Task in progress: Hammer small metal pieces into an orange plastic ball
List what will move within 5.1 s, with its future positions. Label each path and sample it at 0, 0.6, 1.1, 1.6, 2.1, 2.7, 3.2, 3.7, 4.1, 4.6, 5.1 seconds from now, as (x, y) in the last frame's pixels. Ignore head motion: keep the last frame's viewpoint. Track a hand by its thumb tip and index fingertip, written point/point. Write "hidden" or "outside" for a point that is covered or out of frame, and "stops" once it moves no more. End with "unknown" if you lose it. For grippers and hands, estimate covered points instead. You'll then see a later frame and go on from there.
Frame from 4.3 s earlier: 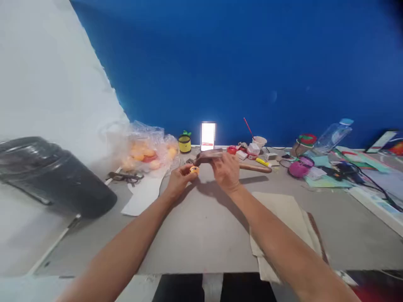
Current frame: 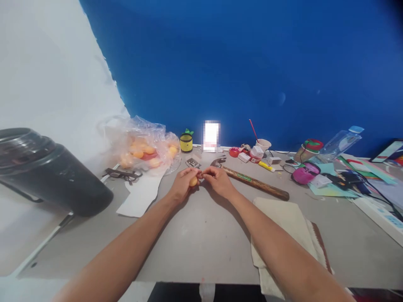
wooden-handled claw hammer: (247, 180) (247, 180) (247, 180) (247, 180) (247, 180) (247, 180) (247, 180) (247, 180) (247, 180) (245, 180) (232, 167)
left hand: (201, 173)/(200, 174) (201, 183)/(204, 172) (204, 182)/(204, 176) (206, 183)/(206, 179) (206, 184)/(206, 180) (204, 184)/(205, 179) (206, 183)/(206, 175) (205, 184)/(207, 176) (203, 180)/(203, 170) (199, 178)/(200, 169) (199, 178)/(199, 171)
right hand: (203, 176)/(201, 177) (205, 173)/(207, 173) (202, 177)/(205, 177) (202, 178)/(205, 178) (200, 179)/(205, 179) (199, 180)/(203, 180) (202, 176)/(206, 178) (199, 177)/(205, 178) (212, 167)/(212, 170) (221, 171)/(223, 170) (213, 164)/(212, 162)

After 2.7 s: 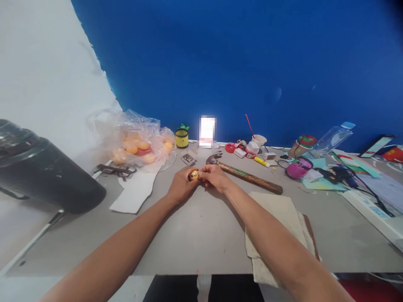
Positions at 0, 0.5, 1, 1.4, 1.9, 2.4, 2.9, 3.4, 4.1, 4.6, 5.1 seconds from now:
orange plastic ball: (194, 174) (195, 174) (195, 174) (194, 170) (191, 169) (189, 171) (188, 169) (188, 169) (187, 166) (188, 167) (199, 165)
wooden-handled claw hammer: (242, 174) (242, 174) (242, 174) (242, 174) (240, 175) (227, 161) (229, 159) (231, 161) (242, 172) stops
left hand: (200, 179)/(201, 174) (201, 179)/(201, 170) (200, 179)/(202, 171) (198, 175)/(199, 165) (195, 173)/(195, 165) (194, 173)/(194, 167) (194, 172)/(193, 167) (194, 172)/(193, 168) (190, 171)/(191, 162) (193, 169)/(189, 158) (194, 172)/(196, 160)
right hand: (195, 175)/(199, 175) (197, 171)/(202, 173) (194, 172)/(200, 174) (207, 163)/(208, 165) (217, 167)/(219, 165) (208, 159)/(208, 158) (210, 157)/(208, 155) (209, 159)/(206, 155) (218, 164)/(217, 158) (214, 161)/(212, 158) (198, 170)/(197, 162)

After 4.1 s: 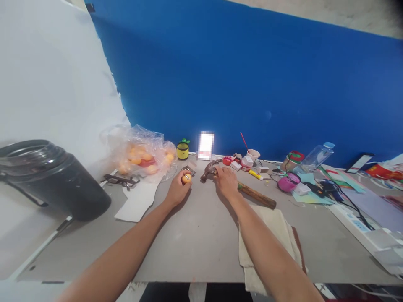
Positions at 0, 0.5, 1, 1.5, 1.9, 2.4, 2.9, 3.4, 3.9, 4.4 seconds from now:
orange plastic ball: (187, 178) (188, 178) (198, 177) (197, 180) (195, 179) (196, 182) (186, 176) (183, 175) (186, 175) (187, 175)
left hand: (190, 183)/(191, 174) (193, 180)/(190, 170) (193, 184)/(196, 172) (200, 182)/(198, 178) (195, 176)/(196, 180) (200, 183)/(199, 184) (190, 177)/(187, 173) (186, 175)/(185, 169) (188, 174)/(188, 172) (189, 174)/(190, 175)
right hand: (216, 176)/(215, 170) (212, 173)/(211, 170) (197, 182)/(197, 174) (199, 185)/(195, 176) (193, 186)/(194, 176) (194, 186)/(196, 183) (199, 184)/(196, 180) (201, 169)/(201, 172) (210, 138)/(206, 145) (231, 182)/(234, 189)

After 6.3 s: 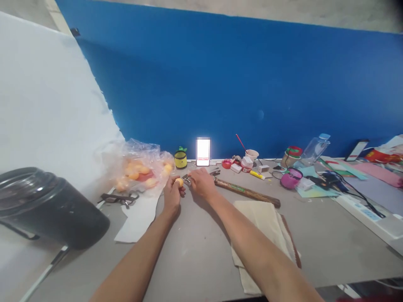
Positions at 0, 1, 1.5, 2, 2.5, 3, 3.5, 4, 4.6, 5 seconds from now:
orange plastic ball: (179, 182) (182, 182) (181, 183) (180, 181) (180, 182) (179, 182) (188, 185) (192, 184) stops
right hand: (190, 179)/(190, 179) (185, 178)/(185, 178) (186, 186)/(185, 183) (184, 181)/(184, 180) (184, 175)/(180, 176) (181, 164)/(185, 161) (198, 186)/(198, 183) (199, 184)/(199, 184) stops

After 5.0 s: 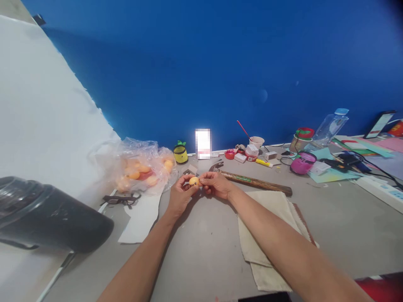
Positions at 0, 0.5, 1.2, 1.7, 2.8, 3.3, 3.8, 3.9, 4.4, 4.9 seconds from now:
wooden-handled claw hammer: (249, 181) (249, 181) (249, 181) (249, 181) (249, 181) (249, 181) (249, 181) (249, 181) (248, 181) (237, 165)
right hand: (198, 181)/(200, 181) (198, 183)/(200, 182) (196, 185)/(199, 184) (198, 181)/(202, 182) (193, 181)/(199, 185) (192, 182)/(199, 186) (195, 177)/(197, 187) (195, 177)/(197, 186) (221, 176)/(221, 172) (215, 162)/(216, 157)

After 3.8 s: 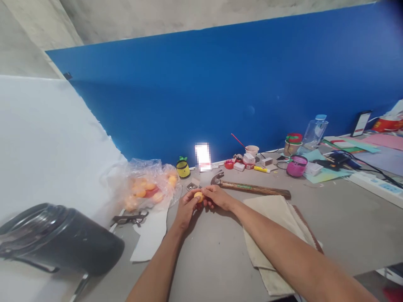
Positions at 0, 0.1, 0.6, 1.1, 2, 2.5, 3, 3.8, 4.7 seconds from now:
wooden-handled claw hammer: (249, 188) (249, 188) (249, 189) (236, 174) (247, 180) (248, 185) stops
right hand: (199, 190)/(201, 199) (199, 190)/(202, 199) (223, 186)/(223, 183) (216, 174)/(216, 169) (222, 175)/(218, 169) (223, 184)/(221, 180) (221, 179)/(218, 176) (222, 180)/(220, 179) (221, 180)/(219, 179)

